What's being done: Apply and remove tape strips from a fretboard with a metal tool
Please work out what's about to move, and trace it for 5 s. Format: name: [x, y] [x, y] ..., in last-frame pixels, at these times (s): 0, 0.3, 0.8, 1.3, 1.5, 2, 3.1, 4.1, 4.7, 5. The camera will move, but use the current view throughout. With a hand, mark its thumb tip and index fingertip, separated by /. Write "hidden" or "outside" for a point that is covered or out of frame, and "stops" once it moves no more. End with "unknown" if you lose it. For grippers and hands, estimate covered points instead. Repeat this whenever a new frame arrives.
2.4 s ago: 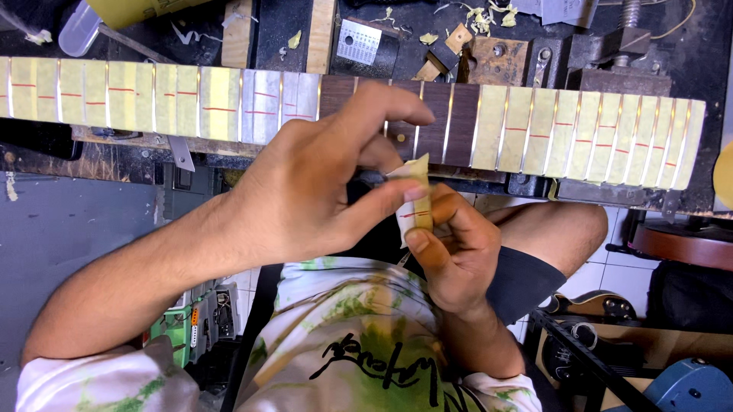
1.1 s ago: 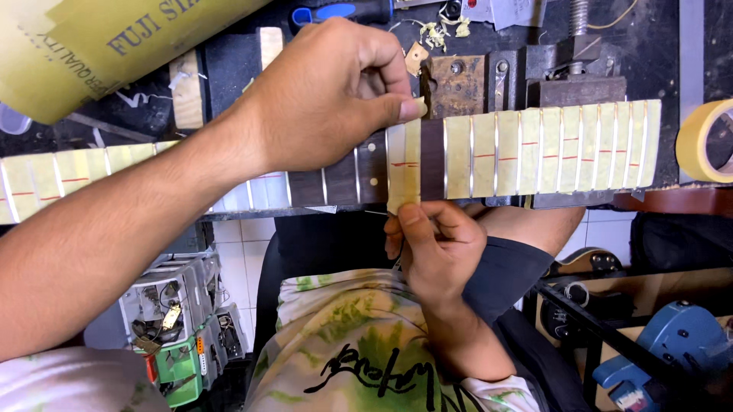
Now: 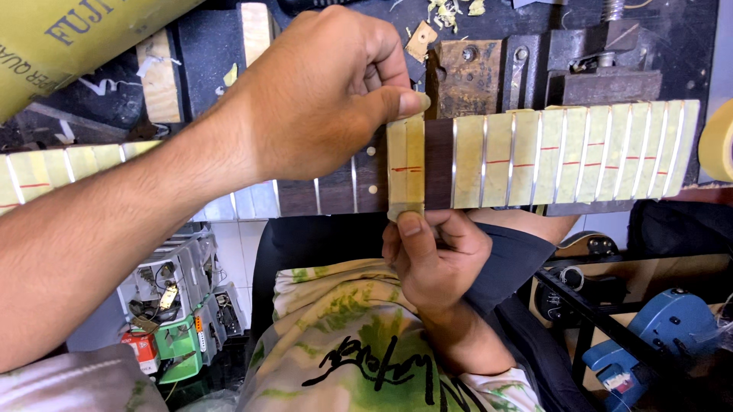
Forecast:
yellowish masking tape strip with red marks: [407, 167] [410, 164] [411, 160] [416, 159] [417, 157] [408, 151] [413, 158] [410, 151] [413, 158] [414, 161]
flat metal blade: hidden hidden hidden hidden hidden hidden hidden hidden [707, 205] [477, 210]
left hand: [422, 96]/[383, 110] [430, 104]/[402, 106] [419, 134]/[390, 135] [422, 204]/[426, 183] [424, 210]/[420, 175] [416, 139]/[419, 123] [421, 91]/[386, 117] [417, 169]/[357, 136] [418, 87]/[380, 114] [403, 99]/[386, 121]
right hand: [408, 214]/[408, 235] [416, 217]/[421, 253] [428, 254]/[427, 276] [438, 266]/[437, 287] [441, 268]/[438, 289] [441, 267]/[436, 289] [672, 123]/[527, 15] [722, 256]/[731, 253] [712, 224]/outside [498, 250]/[514, 221]

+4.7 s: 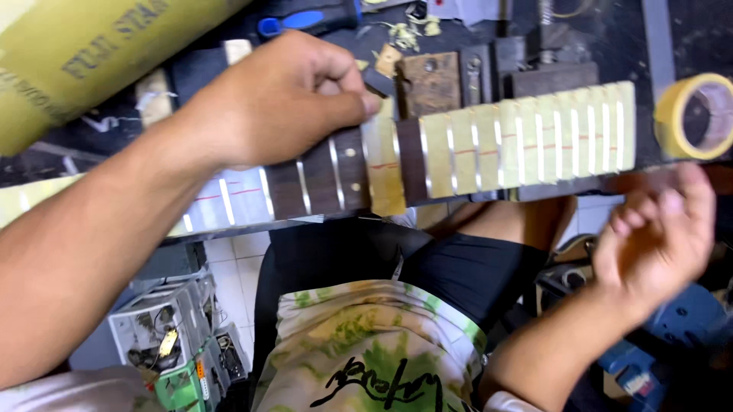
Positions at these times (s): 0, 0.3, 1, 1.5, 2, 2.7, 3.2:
flat metal blade: [657, 181] [446, 202] [396, 170] [398, 198] [381, 286] [408, 240] [401, 265]
left hand: [380, 100]/[349, 126] [368, 111]/[356, 131] [367, 106]/[345, 130] [367, 103]/[338, 128] [366, 102]/[340, 128] [363, 208]/[349, 163] [379, 186]/[370, 203]
right hand: [665, 198]/[684, 167] [471, 237]/[480, 207] [421, 203]/[422, 178] [427, 232]/[418, 205] [403, 321]/[373, 298] [432, 278]/[432, 248] [432, 299]/[418, 269]

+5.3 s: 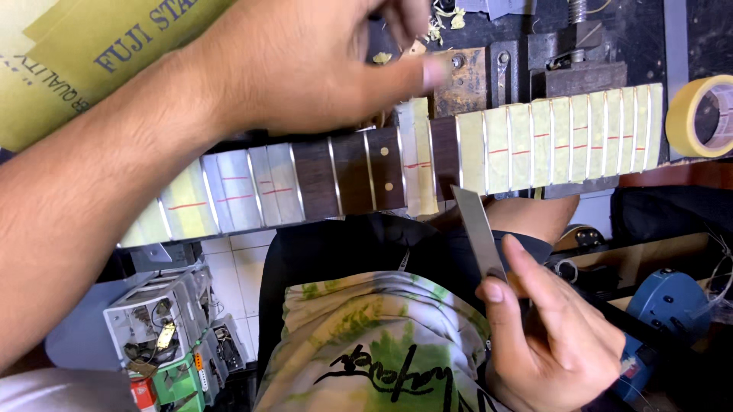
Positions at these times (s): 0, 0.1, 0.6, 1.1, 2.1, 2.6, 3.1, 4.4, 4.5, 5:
flat metal blade: [480, 235] [476, 220] [447, 177] [430, 162] [429, 154] [430, 179] [434, 216] [449, 255] [450, 257] [447, 250]
left hand: [438, 69]/[416, 39] [430, 118]/[387, 87] [406, 50]/[376, 64] [408, 64]/[366, 75] [396, 58]/[371, 66] [402, 62]/[376, 74] [389, 65]/[387, 76] [461, 187]/[432, 195] [461, 189]/[434, 199] [458, 172]/[457, 162]
right hand: [495, 268]/[517, 241] [494, 258]/[512, 232] [460, 225]/[463, 193] [436, 226]/[432, 184] [429, 220]/[425, 173] [439, 239]/[429, 196] [432, 274]/[437, 234] [456, 301]/[459, 271] [456, 304]/[462, 272] [453, 308]/[463, 271]

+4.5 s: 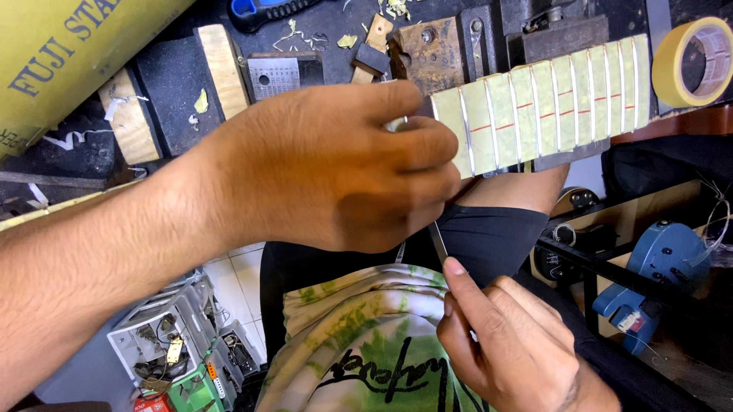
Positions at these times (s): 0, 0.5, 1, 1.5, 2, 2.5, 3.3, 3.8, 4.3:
flat metal blade: [439, 245] [436, 236] [459, 234] [497, 236] [492, 230] [464, 201] hidden hidden hidden
thin sliver of masking tape: hidden hidden outside hidden hidden hidden [186, 95] [159, 102] hidden
left hand: [439, 173]/[414, 186] [434, 156]/[433, 144] [389, 27]/[430, 41] [413, 164]/[423, 172] [455, 169]/[427, 174] [449, 113]/[483, 139] [185, 108]/[178, 115] [161, 96]/[145, 124] [230, 157]/[239, 143]
right hand: [450, 292]/[453, 259] [449, 296]/[454, 257] [478, 280]/[481, 247] [509, 267]/[520, 239] [508, 264]/[519, 235] [467, 217]/[478, 190] [402, 208]/[402, 118] [395, 182]/[353, 95] [367, 222]/[345, 130]

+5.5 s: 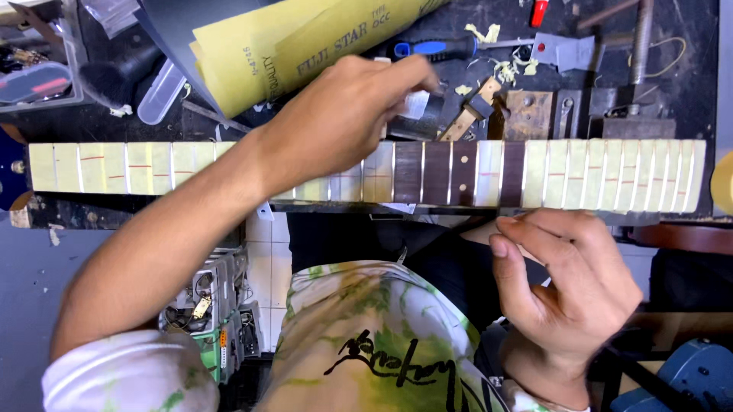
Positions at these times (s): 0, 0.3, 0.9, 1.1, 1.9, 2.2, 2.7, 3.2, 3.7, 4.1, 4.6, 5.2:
left hand: [363, 105]/[425, 95] [437, 106]/[435, 93] [394, 123]/[361, 140] [396, 124]/[346, 132] [383, 129]/[355, 142] [379, 125]/[359, 141] [391, 127]/[373, 145] [392, 125]/[381, 144] [393, 106]/[381, 130] [395, 138]/[368, 151] [391, 134]/[362, 150] [362, 125]/[358, 151]
right hand: [502, 226]/[504, 223] [477, 253]/[478, 251] [429, 281]/[417, 284] [417, 284]/[408, 286] [392, 274]/[391, 274] [399, 273]/[393, 274] [411, 233]/[407, 230] [416, 239]/[415, 235] [414, 231]/[413, 225] [420, 235]/[419, 229] stops

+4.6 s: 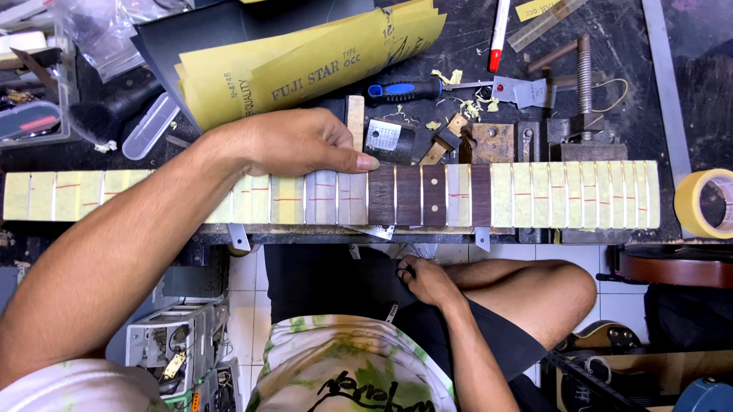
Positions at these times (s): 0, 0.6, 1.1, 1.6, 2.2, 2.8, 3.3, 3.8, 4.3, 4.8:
whitish masking tape strip with red mark: [353, 198] [353, 198] [353, 198] [353, 198] [353, 198] [355, 203] [366, 259] [378, 319] [402, 340] [398, 370]
left hand: [364, 162]/[336, 179] [336, 155]/[333, 180] [357, 126]/[352, 160] [365, 149]/[344, 165] [384, 164]/[353, 163] [382, 174]/[355, 168] [381, 234]/[360, 246] [384, 314]/[382, 310] [410, 316]/[401, 326] [396, 375]/[395, 369]
right hand: [402, 271]/[399, 268] [404, 271]/[401, 266] [404, 269]/[400, 266] [406, 272]/[403, 268] [386, 281]/[384, 271] [386, 286]/[383, 276] [392, 268]/[401, 236] [383, 326]/[387, 319] [459, 360]/[437, 350] [432, 385]/[431, 376]

